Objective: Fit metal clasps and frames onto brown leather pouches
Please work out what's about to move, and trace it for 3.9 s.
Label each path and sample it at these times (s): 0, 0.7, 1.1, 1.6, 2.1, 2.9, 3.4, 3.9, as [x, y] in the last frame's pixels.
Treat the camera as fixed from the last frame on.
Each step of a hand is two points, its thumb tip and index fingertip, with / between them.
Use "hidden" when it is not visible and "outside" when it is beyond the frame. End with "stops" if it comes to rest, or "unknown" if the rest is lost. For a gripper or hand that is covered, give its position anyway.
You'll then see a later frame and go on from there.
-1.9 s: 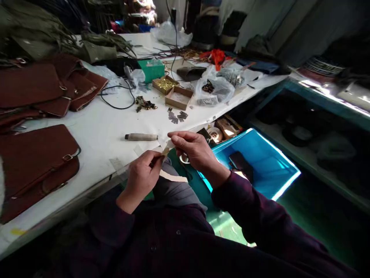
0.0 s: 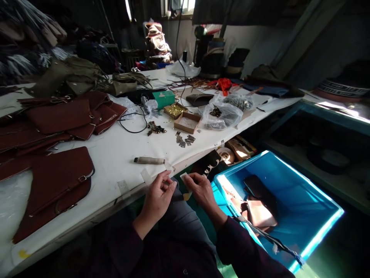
brown leather zip pouch: [58, 187] [44, 179] [42, 170] [74, 198] [100, 188] [79, 180] stops
gold metal clasp: hidden hidden hidden hidden [147, 130] [72, 189] [64, 201] [70, 202]
small adhesive tape patch: [184, 178] [183, 165] hidden hidden hidden hidden hidden hidden
left hand: [175, 183]/[172, 173] [75, 192]/[70, 181] [45, 176]/[52, 171] [29, 204]/[42, 202] [71, 194]/[65, 190] [60, 192]/[76, 182] [49, 202]/[60, 193] [58, 198]/[63, 198]
right hand: [184, 176]/[184, 182] [181, 163]/[185, 170] [171, 167]/[178, 162] [102, 169]/[107, 155] [148, 136]/[146, 131] [69, 184]/[72, 186] [60, 194]/[65, 194] [65, 199]/[76, 192]

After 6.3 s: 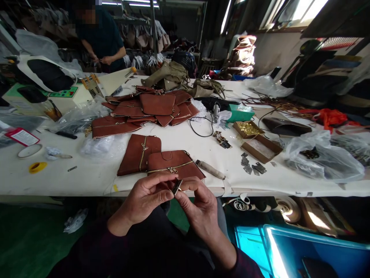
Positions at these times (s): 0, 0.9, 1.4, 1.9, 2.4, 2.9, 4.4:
brown leather zip pouch: [173, 167] [170, 174] [170, 176] [171, 178] [173, 183] [178, 203] [171, 208]
gold metal clasp: [177, 186] [178, 167] [173, 159] [171, 160] [175, 165] [183, 177] [185, 198]
left hand: [174, 193]/[177, 176] [166, 162]/[162, 153] [165, 162]/[164, 154] [164, 165]/[168, 158] [169, 170]/[177, 160] [177, 182]/[191, 173] [184, 197]/[184, 187]
right hand: [175, 193]/[178, 195] [179, 166]/[180, 170] [173, 160]/[175, 164] [172, 160]/[173, 164] [176, 167]/[178, 172] [186, 178]/[187, 183] [193, 189]/[192, 177]

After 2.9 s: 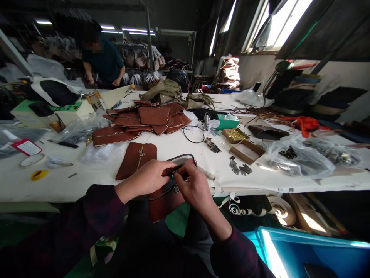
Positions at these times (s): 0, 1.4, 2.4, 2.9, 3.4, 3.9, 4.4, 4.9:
brown leather zip pouch: [170, 193] [167, 194] [161, 205] [163, 205] [162, 207] [163, 203] [171, 156] [152, 179]
gold metal clasp: [174, 173] [175, 189] [165, 175] [166, 175] [166, 172] [165, 173] [170, 166] hidden
left hand: [169, 177]/[181, 169] [174, 188]/[175, 180] [164, 185]/[173, 177] [165, 183]/[174, 172] [163, 184]/[171, 175] [163, 179]/[169, 171] [159, 167]/[172, 160] [172, 215]/[176, 197]
right hand: [177, 173]/[178, 177] [182, 180]/[182, 172] [167, 177]/[172, 183] [168, 176]/[171, 185] [166, 178]/[169, 185] [175, 177]/[177, 180] [173, 166]/[175, 167] [175, 171]/[178, 177]

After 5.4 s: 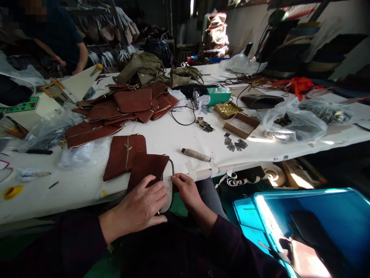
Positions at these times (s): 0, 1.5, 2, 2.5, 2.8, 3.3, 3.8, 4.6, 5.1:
brown leather zip pouch: [150, 176] [150, 176] [154, 169] [148, 173] stops
gray cylindrical hand tool: [197, 155] [197, 155] [197, 155] [197, 155] [197, 155] [197, 155] [197, 155] [197, 155] [186, 156]
small metal backing plate: hidden hidden hidden [175, 164] [171, 178] [168, 180] [169, 179] [170, 179] [168, 182]
left hand: [169, 215]/[167, 198] [163, 206]/[171, 188] [160, 195]/[168, 187] [163, 209]/[168, 189] [160, 207]/[169, 188] [160, 205]/[169, 185] stops
right hand: [172, 176]/[173, 182] [209, 158]/[210, 157] unknown

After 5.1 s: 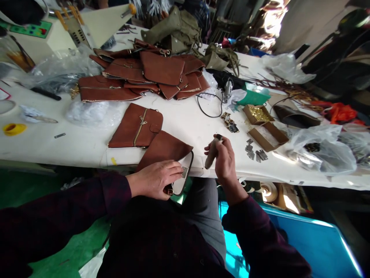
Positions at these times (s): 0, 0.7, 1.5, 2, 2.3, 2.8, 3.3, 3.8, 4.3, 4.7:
brown leather zip pouch: [166, 158] [163, 157] [166, 157] [177, 181] [195, 182] [213, 212] [197, 188] [197, 184] [199, 191] [197, 191]
gray cylindrical hand tool: [212, 151] [193, 162] [207, 168] [214, 196] [209, 188] [201, 176] [177, 157] [176, 155] [187, 139] [193, 151]
small metal backing plate: [183, 172] [180, 174] [183, 172] [196, 179] hidden hidden hidden [179, 175] [180, 173] [180, 171]
left hand: [171, 190]/[185, 178] [174, 189]/[183, 179] [171, 190]/[183, 179] [188, 225]/[190, 195] [191, 195]/[195, 181] [191, 209]/[187, 200] [190, 187]/[177, 185] [193, 182]/[185, 183] [194, 176]/[189, 177] [195, 175]/[189, 175]
right hand: [217, 142]/[211, 138] [189, 149]/[192, 161] [195, 162]/[198, 173] [197, 191]/[197, 189] unknown

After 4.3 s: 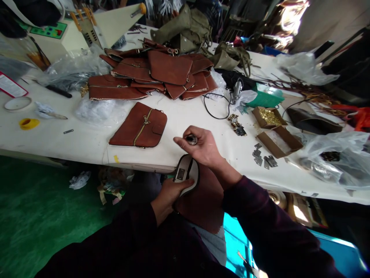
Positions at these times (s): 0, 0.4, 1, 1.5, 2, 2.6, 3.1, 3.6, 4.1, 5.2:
brown leather zip pouch: [199, 195] [198, 194] [194, 197] [204, 192] [183, 199] [192, 204] [197, 203] [196, 204] [192, 208] [185, 203]
gray cylindrical hand tool: [190, 140] [196, 153] [204, 158] [189, 161] [216, 147] [227, 155] stops
small metal backing plate: [181, 174] [182, 172] [181, 174] [181, 175] [180, 176] [195, 182] [200, 182] [202, 183] [202, 190] hidden
small adhesive tape patch: hidden hidden hidden hidden hidden hidden [251, 191] [254, 193] [212, 195] hidden
left hand: [196, 179]/[191, 178] [196, 177]/[191, 177] [195, 178]/[189, 180] [196, 182]/[188, 184] [188, 194]/[176, 187] [198, 201]/[188, 189] [202, 200]/[193, 189] [204, 201]/[195, 191] [198, 201]/[203, 189] [197, 193]/[198, 190]
right hand: [178, 141]/[186, 145] [188, 140]/[192, 151] [191, 148]/[195, 159] [179, 155]/[187, 165] [214, 151]/[217, 146] [261, 194]/[254, 191] [253, 193]/[249, 197] [257, 195]/[250, 196] [210, 200]/[210, 203] [201, 192]/[201, 195]

